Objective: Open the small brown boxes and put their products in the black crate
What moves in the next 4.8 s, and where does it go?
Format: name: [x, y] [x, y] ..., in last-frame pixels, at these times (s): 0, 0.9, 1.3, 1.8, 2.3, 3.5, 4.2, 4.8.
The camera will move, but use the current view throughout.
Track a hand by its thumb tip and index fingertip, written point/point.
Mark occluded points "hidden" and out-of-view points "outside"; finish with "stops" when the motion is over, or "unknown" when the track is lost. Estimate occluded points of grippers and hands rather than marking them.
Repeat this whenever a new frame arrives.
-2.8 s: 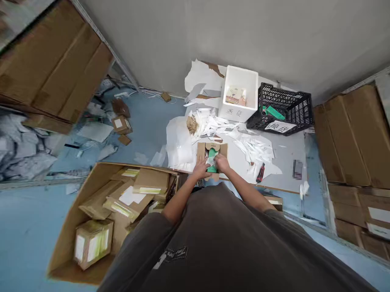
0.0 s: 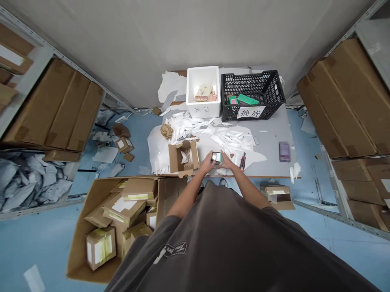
green and pink product carton: [216, 157] [216, 159] [215, 157] [218, 162] [226, 166] stops
white cylindrical tumbler: hidden [215, 158] [215, 155] [222, 142] [226, 133] [231, 134] [231, 136] [226, 138]
left hand: [214, 160]/[212, 150] [218, 164]/[212, 151] [218, 163]/[213, 152] [225, 154]/[211, 137] [230, 150]/[217, 129] [238, 155]/[222, 132] [237, 157]/[222, 133] [234, 158]/[218, 134]

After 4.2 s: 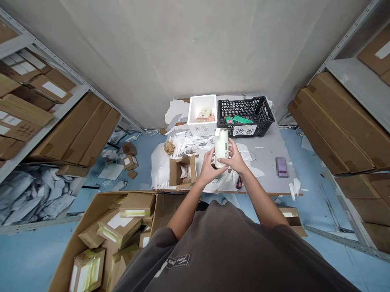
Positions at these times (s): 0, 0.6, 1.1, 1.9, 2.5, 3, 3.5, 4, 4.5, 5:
green and pink product carton: [218, 174] [218, 174] [218, 174] [213, 173] [215, 171] [215, 171] [213, 171] [215, 165] [219, 146] [230, 126]
white cylindrical tumbler: [221, 148] [218, 150] [219, 153] [209, 160] [215, 170] [214, 169] hidden hidden hidden hidden
left hand: [227, 166]/[214, 146] [225, 168]/[211, 146] [216, 164]/[208, 147] [209, 161]/[206, 148] [217, 176]/[215, 164] [214, 171]/[211, 166] [214, 177]/[210, 167] [217, 166]/[212, 161] [211, 163]/[209, 153] [218, 139]/[216, 137]
right hand: [217, 160]/[227, 137] [217, 160]/[224, 139] [216, 163]/[224, 142] [216, 171]/[218, 161] [222, 171]/[222, 167] [219, 170]/[220, 168] [219, 177]/[220, 165] [214, 166]/[217, 160] [215, 148]/[221, 142] [227, 126]/[233, 120]

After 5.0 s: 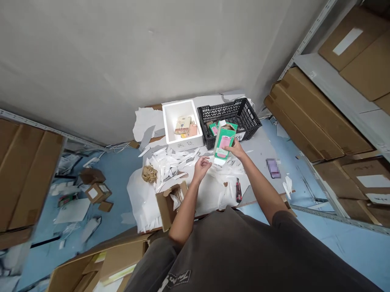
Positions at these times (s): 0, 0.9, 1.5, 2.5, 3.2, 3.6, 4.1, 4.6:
small brown cardboard box with open flaps: [172, 204] [172, 204] [172, 204] [188, 196] [364, 244] [380, 283] hidden hidden
green and pink product carton: [224, 144] [211, 127] stops
left hand: [213, 162]/[209, 158] [215, 131]/[205, 118] [187, 165]/[179, 155] [191, 219]/[194, 218] [345, 260]/[345, 260] [344, 262]/[369, 262] [272, 219]/[273, 204] outside
right hand: [222, 146]/[225, 135] [214, 131]/[213, 121] [207, 150]/[205, 138] [202, 212]/[203, 209] [344, 264]/[348, 265] [375, 290]/outside [303, 216]/[305, 203] [190, 265]/[177, 256]

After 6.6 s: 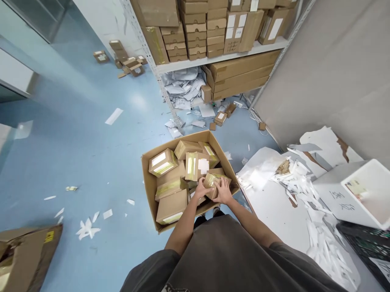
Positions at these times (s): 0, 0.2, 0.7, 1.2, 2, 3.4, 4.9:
small brown box with yellow tape: [211, 185] [217, 186] [282, 210] [302, 238] [299, 226] [301, 216] [299, 219]
left hand: [215, 189]/[207, 179] [216, 191]/[210, 178] [273, 223]/[284, 204] [286, 244]/[302, 235] [293, 225]/[294, 209] [288, 223]/[294, 215] [293, 219]/[293, 205]
right hand: [214, 201]/[213, 182] [215, 202]/[219, 182] [265, 218]/[292, 215] [292, 249]/[306, 244] [292, 237]/[302, 234] [288, 230]/[297, 220] [304, 229]/[308, 223]

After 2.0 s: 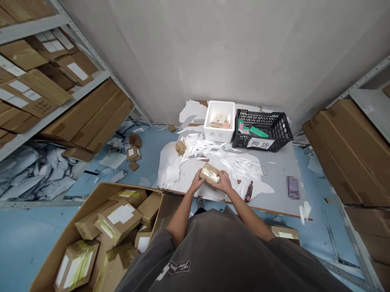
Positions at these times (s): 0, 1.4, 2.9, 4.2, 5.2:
small brown box with yellow tape: [210, 174] [211, 166] [211, 169] [212, 171] [215, 172]
left hand: [206, 178]/[202, 168] [207, 180]/[207, 170] [206, 174]/[204, 165] [206, 170]/[204, 161] [213, 184]/[210, 163]
right hand: [212, 185]/[216, 177] [213, 182]/[212, 170] [216, 172]/[218, 165] [218, 171]/[221, 161] unknown

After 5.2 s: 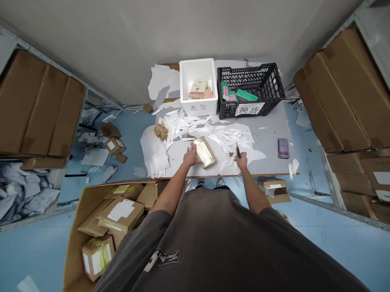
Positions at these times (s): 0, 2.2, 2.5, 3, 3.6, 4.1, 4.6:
small brown box with yellow tape: [204, 152] [202, 154] [202, 156] stops
red and black utility knife: hidden [220, 155] [222, 166] [227, 170] [228, 168] [227, 168] [223, 163]
left hand: [204, 164]/[196, 143] [205, 166]/[209, 157] [207, 169]/[209, 159] stops

